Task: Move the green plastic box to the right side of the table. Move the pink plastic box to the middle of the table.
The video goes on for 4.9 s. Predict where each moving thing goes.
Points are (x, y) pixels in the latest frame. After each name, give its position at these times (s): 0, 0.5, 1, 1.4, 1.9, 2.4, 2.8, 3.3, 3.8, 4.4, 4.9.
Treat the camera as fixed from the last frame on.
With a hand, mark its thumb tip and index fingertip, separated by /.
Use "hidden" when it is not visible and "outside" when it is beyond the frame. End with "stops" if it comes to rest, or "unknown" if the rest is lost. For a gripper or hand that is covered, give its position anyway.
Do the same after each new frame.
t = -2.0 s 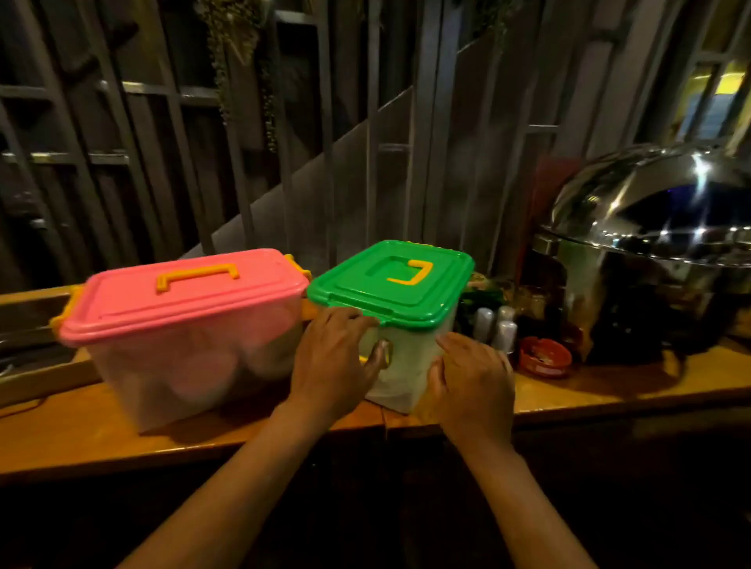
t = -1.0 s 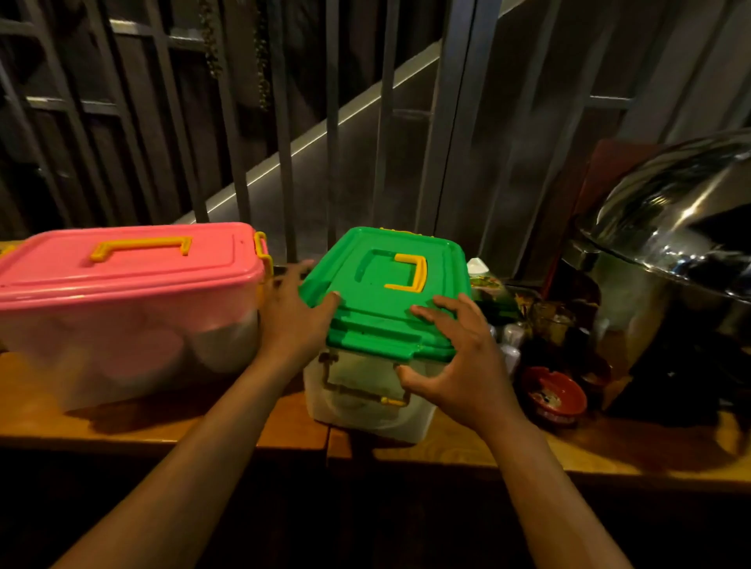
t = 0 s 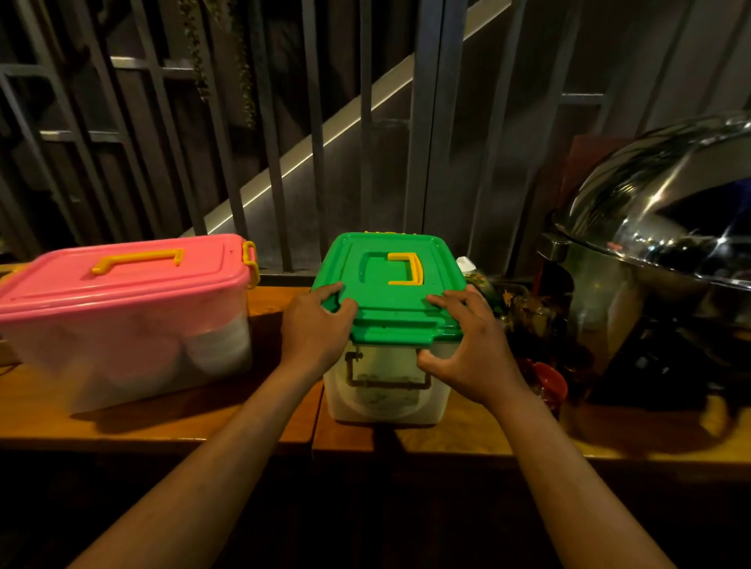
plastic box with green lid: (388, 319) (388, 317) (395, 317) (434, 322) stops
plastic box with pink lid: (131, 314) (131, 314) (131, 314) (131, 314) (171, 307) (201, 315) (230, 315) (252, 323) (287, 319) (298, 318) (318, 317)
left hand: (349, 297)/(339, 280) (345, 297)/(339, 282) (307, 302)/(304, 286) (73, 302)/(74, 287) outside/(5, 284) outside (48, 275)/(53, 260) (81, 280)/(77, 277) (147, 291)/(152, 284) (140, 292)/(143, 285) (103, 297)/(107, 272)
right hand: (418, 351)/(432, 298) (417, 349)/(429, 297) (369, 323)/(387, 283) (140, 312)/(156, 276) (14, 313)/(43, 292) (54, 294)/(88, 294) outside/(63, 291) (130, 332)/(153, 299) (174, 335)/(246, 291) (196, 326)/(253, 293) (157, 304)/(194, 276)

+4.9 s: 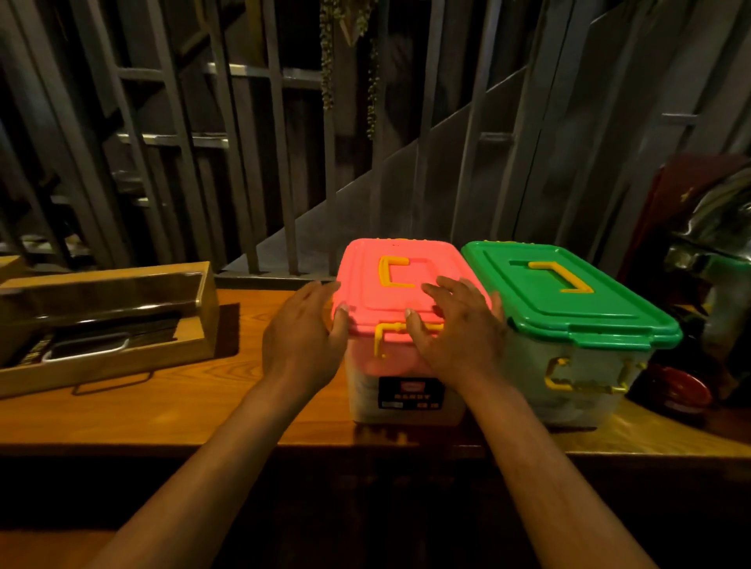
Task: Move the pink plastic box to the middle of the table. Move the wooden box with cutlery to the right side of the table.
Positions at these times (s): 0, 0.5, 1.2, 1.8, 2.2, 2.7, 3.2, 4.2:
plastic box with pink lid: (406, 323) (430, 321) stops
wooden box with dark chopsticks: (106, 328) (106, 328) (106, 328) (108, 321) (83, 329) (94, 327) (155, 330) (253, 333)
left hand: (339, 304)/(328, 279) (123, 361)/(111, 328) outside outside outside outside/(3, 316) (86, 324)/(89, 318) (205, 337)/(201, 333)
right hand: (403, 311)/(414, 283) (193, 340)/(203, 310) (31, 343)/(54, 313) (26, 331)/(55, 306) outside/(47, 310) (20, 359)/(48, 312) (120, 364)/(151, 318) (253, 377)/(275, 326)

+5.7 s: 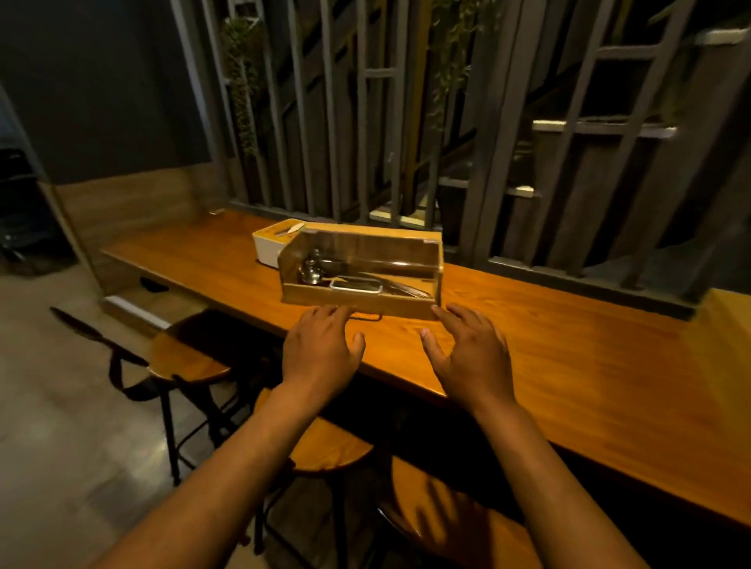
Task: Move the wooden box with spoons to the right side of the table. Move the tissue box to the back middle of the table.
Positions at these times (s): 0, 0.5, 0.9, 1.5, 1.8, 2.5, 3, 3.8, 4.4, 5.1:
wooden box with metal spoons: (364, 272) (364, 272) (381, 275) (369, 281) (369, 284) (393, 291) (486, 321) (589, 351) (610, 357) (653, 376)
left hand: (362, 328)/(352, 302) (291, 247)/(286, 232) (287, 240)/(295, 248) (281, 236)/(283, 240) (298, 239)/(292, 242) (336, 264)/(331, 266) (447, 296)/(432, 297) (584, 335)/(553, 327) (616, 344)/(581, 334) (414, 305)/(406, 280)
right hand: (425, 328)/(434, 305) (335, 268)/(343, 253) (314, 258)/(326, 244) (281, 269)/(309, 248) (293, 275)/(314, 252) (363, 307)/(381, 275) (495, 349)/(509, 309) (650, 394)/(674, 347) (681, 406)/(707, 361) (463, 307)/(474, 282)

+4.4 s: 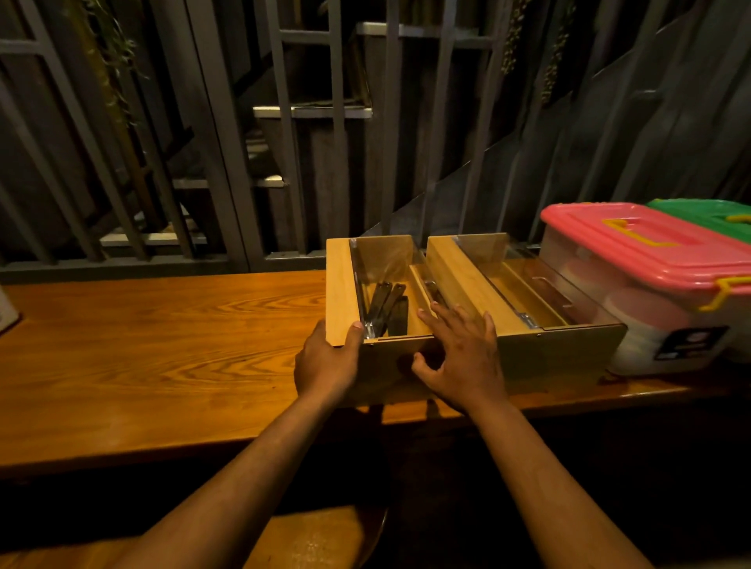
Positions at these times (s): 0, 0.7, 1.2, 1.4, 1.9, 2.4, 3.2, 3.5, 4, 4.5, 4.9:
wooden box with metal spoons: (383, 317) (415, 320) stops
white tissue box with orange top: (6, 310) (6, 310) (6, 310) (6, 310) outside (91, 335) (274, 333) (271, 330) (285, 285) (292, 274) (279, 269)
left hand: (357, 318)/(335, 317) (129, 363)/(112, 332) outside outside outside outside (224, 337)/(206, 316) (237, 348)/(234, 316) (256, 290)/(256, 266) (263, 282)/(264, 255) (257, 279)/(257, 261)
right hand: (413, 352)/(420, 307) (191, 343)/(204, 306) outside outside outside outside/(19, 323) (245, 353)/(258, 321) (254, 344)/(265, 316) (285, 305)/(283, 267) (295, 301)/(290, 258) (275, 284)/(275, 250)

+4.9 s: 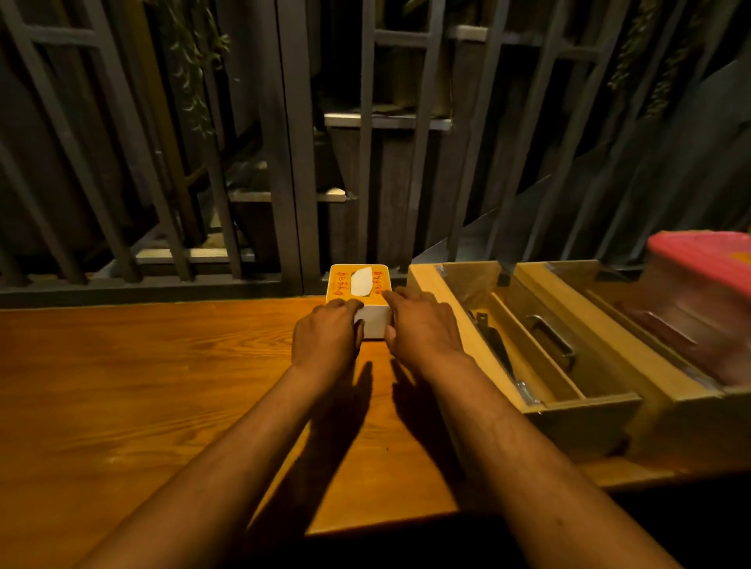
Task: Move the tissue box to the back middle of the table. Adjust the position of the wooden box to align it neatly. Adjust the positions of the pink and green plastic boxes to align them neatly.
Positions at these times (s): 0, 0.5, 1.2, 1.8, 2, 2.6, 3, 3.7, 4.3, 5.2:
plastic box with pink lid: (706, 299) (706, 299) (706, 299) (706, 299) (706, 299) (706, 299) (706, 299) (706, 299) (706, 299) (675, 318)
wooden box with dark chopsticks: (628, 358) (628, 358) (628, 358) (628, 358) (628, 358) (628, 358) (588, 341) (572, 317) (576, 308) (611, 317)
wooden box with metal spoons: (516, 358) (516, 358) (473, 344) (460, 319) (460, 318) (466, 321) stops
left hand: (364, 319)/(360, 297) (476, 376)/(461, 348) (520, 397)/(496, 353) (478, 354)/(460, 318) (477, 353)/(458, 318) (547, 367)/(529, 340) (744, 391)/(697, 356) (679, 350)/(631, 323) (644, 338)/(618, 307) outside
right hand: (391, 327)/(387, 286) (497, 371)/(495, 350) (550, 401)/(548, 340) (506, 355)/(510, 306) (505, 355)/(509, 306) (583, 345)/(570, 317) outside/(720, 345) (680, 357)/(662, 313) (659, 343)/(645, 302) outside

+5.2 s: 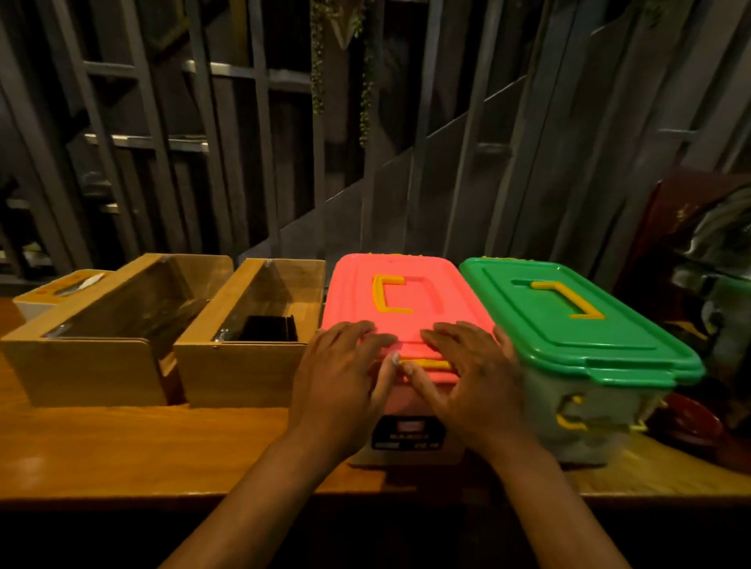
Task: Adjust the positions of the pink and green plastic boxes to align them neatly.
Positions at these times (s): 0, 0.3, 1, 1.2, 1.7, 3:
plastic box with green lid: (577, 350) (577, 350) (577, 350) (577, 350) (577, 350) (524, 330)
plastic box with pink lid: (401, 346) (392, 340) (390, 307) (392, 304) stops
left hand: (392, 352)/(391, 340) (394, 334)/(390, 326) (383, 289)/(377, 285) (383, 288)/(377, 284) (458, 321)/(450, 292) (558, 329)/(544, 314)
right hand: (410, 364)/(424, 337) (416, 352)/(426, 327) (400, 300)/(411, 284) (400, 299)/(411, 282) (492, 298)/(488, 280) (604, 328)/(591, 317)

